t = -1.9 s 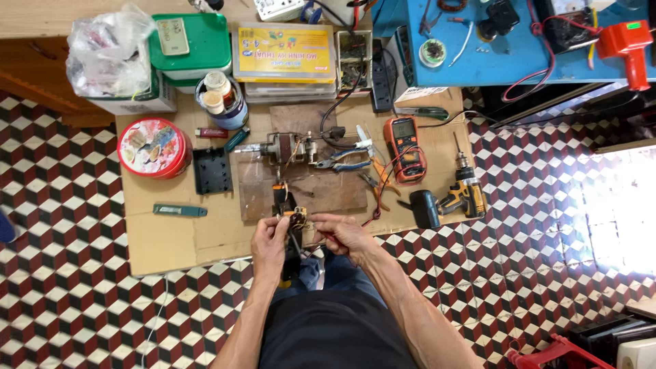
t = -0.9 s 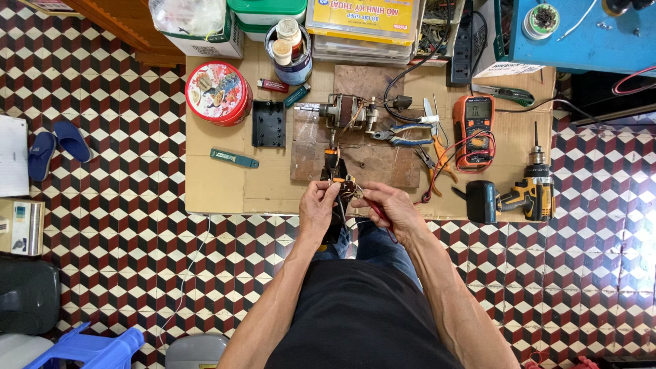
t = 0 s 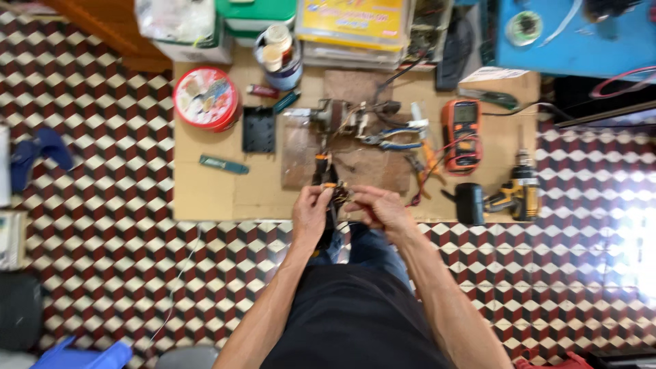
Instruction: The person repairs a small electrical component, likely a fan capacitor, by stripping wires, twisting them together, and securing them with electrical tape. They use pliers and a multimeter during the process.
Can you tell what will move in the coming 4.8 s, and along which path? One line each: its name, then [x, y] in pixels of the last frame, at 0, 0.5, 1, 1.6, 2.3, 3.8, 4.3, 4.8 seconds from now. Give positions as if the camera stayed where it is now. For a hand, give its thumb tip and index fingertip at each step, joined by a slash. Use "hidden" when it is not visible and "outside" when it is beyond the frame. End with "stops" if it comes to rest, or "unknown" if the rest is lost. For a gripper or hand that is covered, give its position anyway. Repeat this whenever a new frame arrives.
small wired electrical component: [339, 195] [338, 193] [337, 191] [333, 196] [324, 192] [326, 202] stops
red multimeter probe: hidden hidden hidden [365, 209] [352, 199] [337, 208] [350, 218] [363, 229]
black multimeter probe: [333, 215] [333, 213] [335, 210] [360, 198] [343, 185] [325, 199] [324, 203] [329, 212]
left hand: [329, 190]/[326, 191] [328, 188]/[329, 188] [323, 191]/[326, 192] [302, 200]/[311, 200] [301, 203]/[295, 191] [314, 191]/[316, 189] stops
right hand: [357, 198]/[351, 188] [358, 193]/[351, 186] [357, 195]/[365, 192] [351, 214]/[349, 203] [333, 198]/[335, 204] [331, 214]/[324, 205] [330, 210]/[333, 202] [340, 197]/[337, 183]

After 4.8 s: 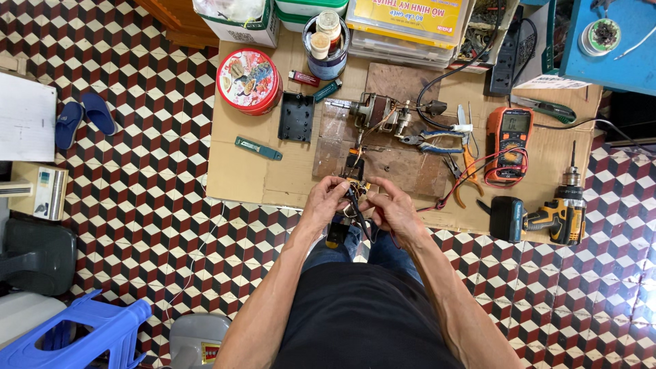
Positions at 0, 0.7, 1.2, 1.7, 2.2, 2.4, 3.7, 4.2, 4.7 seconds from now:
black multimeter probe: [357, 208] [357, 215] stops
right hand: [371, 195]/[369, 180] [365, 194]/[360, 184] [366, 193]/[360, 184] [365, 189]/[358, 181] [366, 190]/[356, 184] [366, 193]/[355, 185] [368, 193]/[363, 184] [365, 191]/[360, 180] [366, 190]/[361, 180]

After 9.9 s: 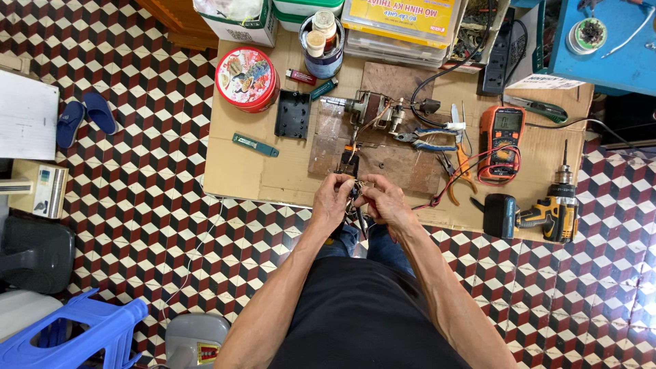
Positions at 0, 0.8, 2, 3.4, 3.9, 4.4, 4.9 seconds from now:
black multimeter probe: [360, 217] [358, 215] [353, 213] [357, 193] [389, 198] [464, 149] [464, 149]
left hand: [350, 182]/[349, 181] [351, 182]/[348, 182] [350, 177]/[349, 178] [354, 175]/[350, 175] [344, 186]/[344, 180] [330, 183]/[330, 181] [369, 190]/[347, 186]
right hand: [365, 188]/[361, 178] [366, 187]/[362, 179] [365, 185]/[359, 177] [357, 208]/[370, 203] [391, 206]/[386, 211] [471, 162]/[478, 156] [448, 229]/[452, 221]

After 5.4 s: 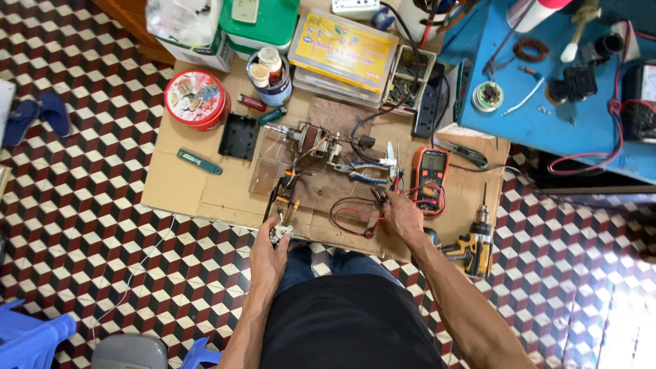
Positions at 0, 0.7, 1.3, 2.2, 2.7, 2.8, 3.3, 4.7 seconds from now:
left hand: [286, 234]/[272, 217] [278, 215]/[273, 207] [328, 171]/[321, 149] [318, 150]/[311, 138] [345, 155]/[340, 144] [351, 150]/[347, 141] outside outside
right hand: [385, 205]/[388, 197] [375, 195]/[376, 174] [418, 92]/[428, 80] outside outside outside outside outside

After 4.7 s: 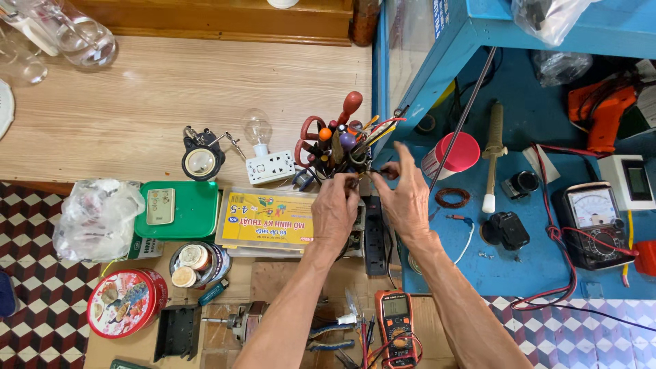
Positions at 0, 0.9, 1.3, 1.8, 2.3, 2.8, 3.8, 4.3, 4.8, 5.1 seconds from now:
orange-handled wire cutters: [352, 184] [315, 325] outside outside outside outside outside outside outside outside
left hand: [354, 190]/[351, 177] [305, 323]/[313, 309] outside outside outside outside outside outside outside outside
right hand: [374, 178]/[392, 156] [316, 357]/[318, 359] outside outside outside outside outside outside outside outside

